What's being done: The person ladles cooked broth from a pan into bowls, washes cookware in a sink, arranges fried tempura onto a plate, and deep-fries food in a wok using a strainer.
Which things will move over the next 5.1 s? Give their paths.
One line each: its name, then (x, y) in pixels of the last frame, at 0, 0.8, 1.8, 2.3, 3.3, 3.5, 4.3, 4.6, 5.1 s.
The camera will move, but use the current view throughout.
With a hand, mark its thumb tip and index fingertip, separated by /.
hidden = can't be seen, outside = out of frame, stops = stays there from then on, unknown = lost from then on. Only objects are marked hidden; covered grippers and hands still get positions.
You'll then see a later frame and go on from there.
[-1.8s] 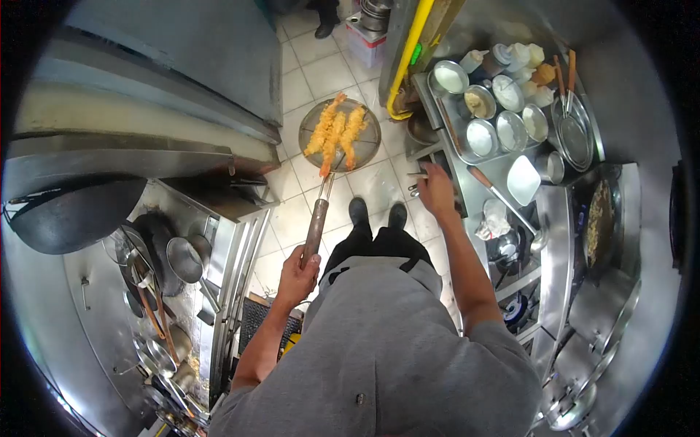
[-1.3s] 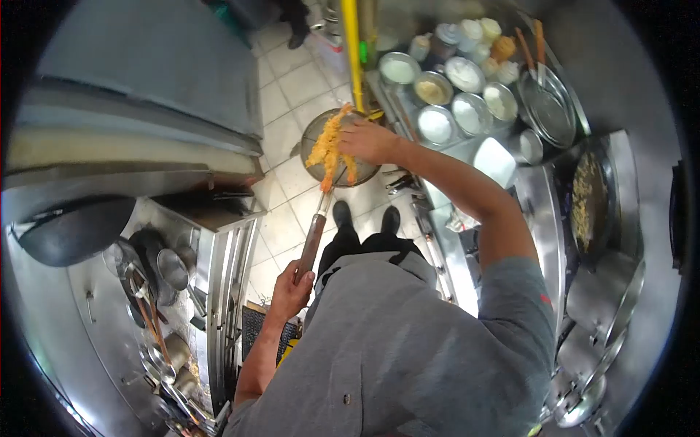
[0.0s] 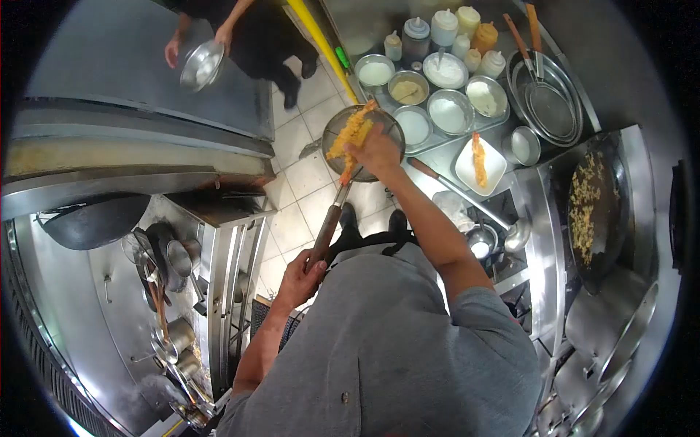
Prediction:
large wire strainer with brown wooden handle: (361, 149) (365, 147) (355, 143) (347, 145) (365, 134) (368, 130) (559, 94) (554, 104) (556, 118)
tempura shrimp: (479, 161) (479, 161) (479, 161) (479, 161) (479, 161) (479, 161) (479, 161) (476, 164) (484, 175)
tempura shrimp: (353, 153) (461, 151) (477, 156) (477, 153) (484, 164) (484, 164) (484, 164) (485, 164) (494, 180)
tempura shrimp: (348, 131) (366, 142) (359, 138) (348, 140) (412, 126) (480, 142) (510, 173) (500, 168) (508, 192)
white square plate: (480, 166) (480, 166) (480, 166) (480, 166) (480, 166) (480, 166) (480, 166) (480, 168) (488, 183)
left hand: (324, 263)/(322, 260) (329, 257)/(328, 253) (329, 253)/(328, 253) (326, 256)/(325, 254) (330, 247)/(325, 242) (329, 244)/(325, 240) (503, 130)/(494, 128) (501, 118)/(496, 108) (459, 167)/(474, 154)
right hand: (356, 147)/(378, 134) (457, 150)/(452, 137) (471, 173)/(482, 166) (473, 160)/(482, 154) (394, 136)/(412, 139) (468, 157)/(481, 153) (467, 233)/(469, 230) (479, 194)/(483, 198) (484, 211)/(478, 211)

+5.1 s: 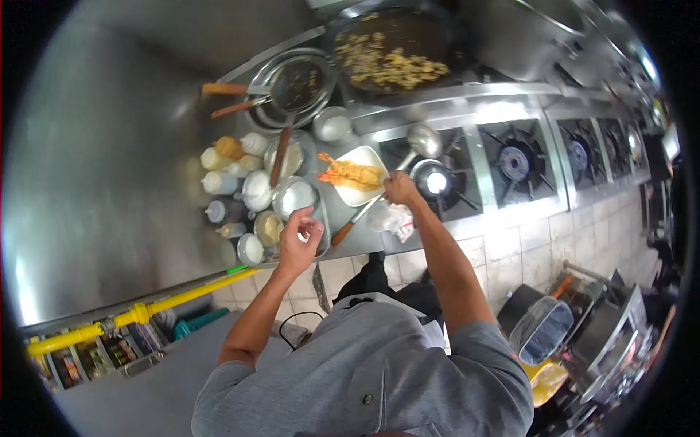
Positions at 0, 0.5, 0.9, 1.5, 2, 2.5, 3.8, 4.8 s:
tempura shrimp: (350, 180) (545, 255) (607, 315) (641, 276) hidden hidden hidden hidden
tempura shrimp: (357, 169) (558, 251) (615, 318) (645, 281) hidden hidden hidden hidden
tempura shrimp: (353, 175) (595, 276) (636, 322) (666, 283) hidden hidden hidden hidden
white square plate: (360, 176) (552, 258) (609, 320) (641, 283) hidden hidden hidden hidden
left hand: (321, 228)/(311, 211) (488, 245)/(488, 222) (559, 218)/(562, 198) (651, 242)/(653, 235) (649, 224)/(644, 218) (667, 213)/(664, 209) (660, 226)/(656, 225) (643, 241)/(638, 242)
right hand: (386, 184)/(387, 189) (560, 281)/(552, 282) (600, 339)/(596, 336) (639, 300)/(636, 297) unknown

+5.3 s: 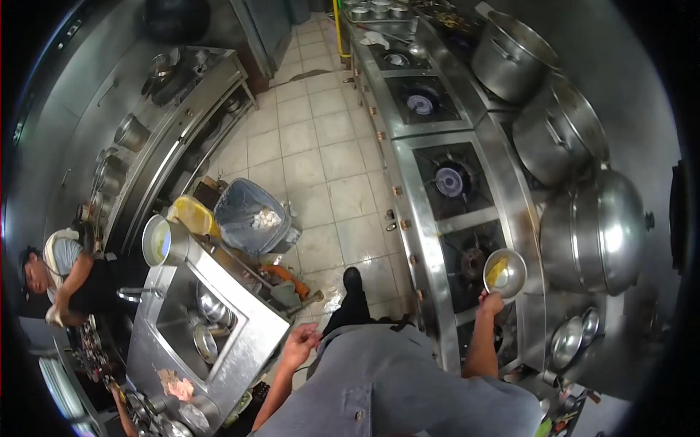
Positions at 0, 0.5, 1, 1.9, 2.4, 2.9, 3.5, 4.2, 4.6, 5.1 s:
large wire strainer with brown wooden handle: hidden (423, 7) (423, 7) (422, 0) outside (447, 9) (439, 2) (452, 12) (454, 10) outside
small steel bowl: (504, 273) (413, 113) (404, 64) (396, 36) stops
yellow food roll: (497, 271) (404, 120) (400, 68) (406, 65) stops
left hand: (319, 335)/(317, 326) (350, 112)/(350, 105) (255, 146)/(255, 150) (298, 34)/(300, 35) (299, 30)/(300, 32) (323, 19)/(325, 20) (307, 21)/(307, 23) (310, 19)/(310, 22) (315, 18)/(315, 20) (327, 21)/(327, 22)
right hand: (493, 292)/(488, 287) (426, 130)/(421, 135) (401, 77)/(394, 79) outside/(391, 2) outside outside outside outside (427, 3)/(423, 4) outside

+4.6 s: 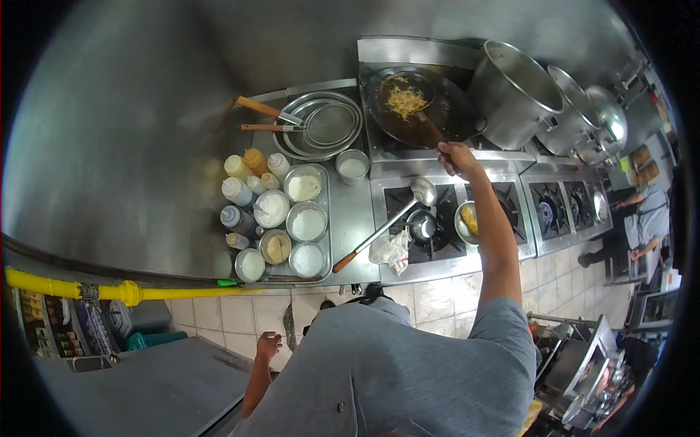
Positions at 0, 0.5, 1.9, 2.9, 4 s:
large wire strainer with brown wooden handle: (407, 101) (403, 112) (403, 118) (419, 96) (468, 105)
left hand: (279, 336)/(275, 334) (293, 316)/(291, 316) (288, 326)/(287, 322) (287, 338)/(286, 337) (297, 321)/(294, 319)
right hand: (440, 143)/(441, 152) (445, 171)/(440, 179) (441, 175)/(440, 184) (438, 143)/(439, 150) (487, 170)/(491, 173)

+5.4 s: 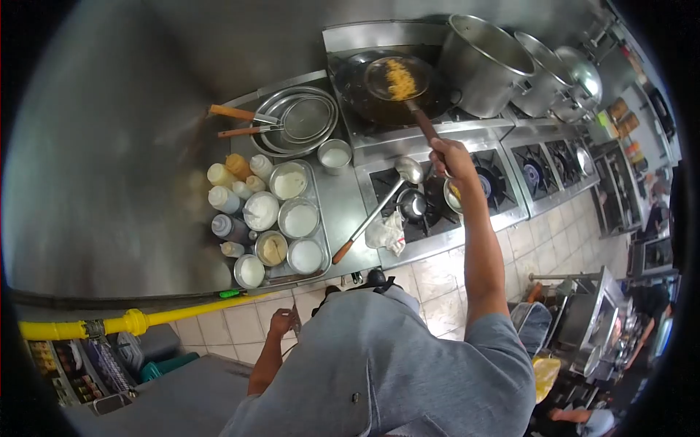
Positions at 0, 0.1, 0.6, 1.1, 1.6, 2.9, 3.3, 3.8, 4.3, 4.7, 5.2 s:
large wire strainer with brown wooden handle: (398, 82) (415, 79) (399, 78) (374, 84) (385, 91) (576, 395) (553, 373) (571, 258) (388, 73) (298, 120) (290, 117)
left hand: (295, 315)/(291, 311) (292, 319)/(290, 318) (291, 329)/(289, 328) (302, 326)/(298, 324) (317, 312)/(310, 308) (439, 316)/(436, 306) (440, 321)/(436, 309) (519, 320)/(513, 293) (388, 190)/(377, 173) (303, 171)/(299, 170) (300, 176)/(292, 175)
right hand: (434, 140)/(432, 148) (438, 134)/(439, 144) (418, 119)/(420, 126) (408, 132)/(410, 140) (426, 146)/(424, 152) (539, 391)/(547, 398) (517, 375)/(514, 378) (513, 330)/(515, 331) (430, 257)/(432, 246) (456, 271)/(457, 272) (440, 216)/(442, 218)

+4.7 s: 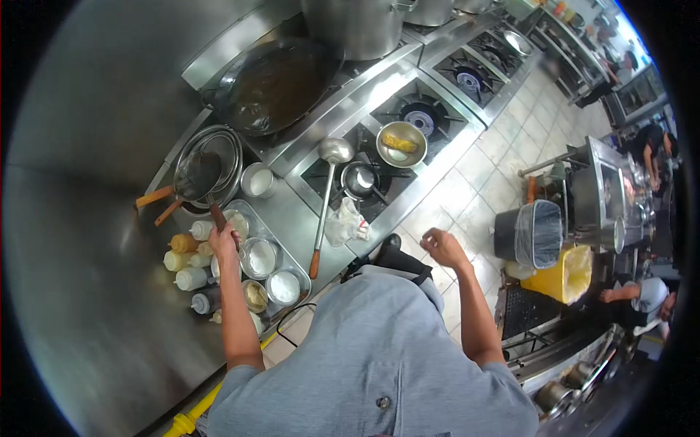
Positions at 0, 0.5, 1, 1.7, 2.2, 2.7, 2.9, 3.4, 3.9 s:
large wire strainer with brown wooden handle: (199, 179) (193, 179) (198, 166) (203, 176) (196, 186) (205, 164) (232, 144) (240, 123) (239, 114)
yellow food roll: (399, 143) (399, 143) (396, 142) (385, 145) (401, 145) (332, 100) (254, 120) (259, 107) (254, 101)
left hand: (230, 221)/(228, 222) (233, 225)/(228, 226) (232, 228)/(224, 224) (245, 246)/(234, 242) (247, 258)/(236, 254) (261, 267)/(236, 255) (275, 268)/(246, 248) (276, 212)/(250, 197) (193, 206)/(179, 197)
right hand: (424, 241)/(427, 238) (381, 193)/(385, 192) (416, 152)/(415, 152) (392, 140)/(396, 141) (398, 142)/(406, 133) (313, 96)/(324, 93) (237, 120)/(247, 100) (290, 178)/(294, 195) (281, 149)/(282, 157)

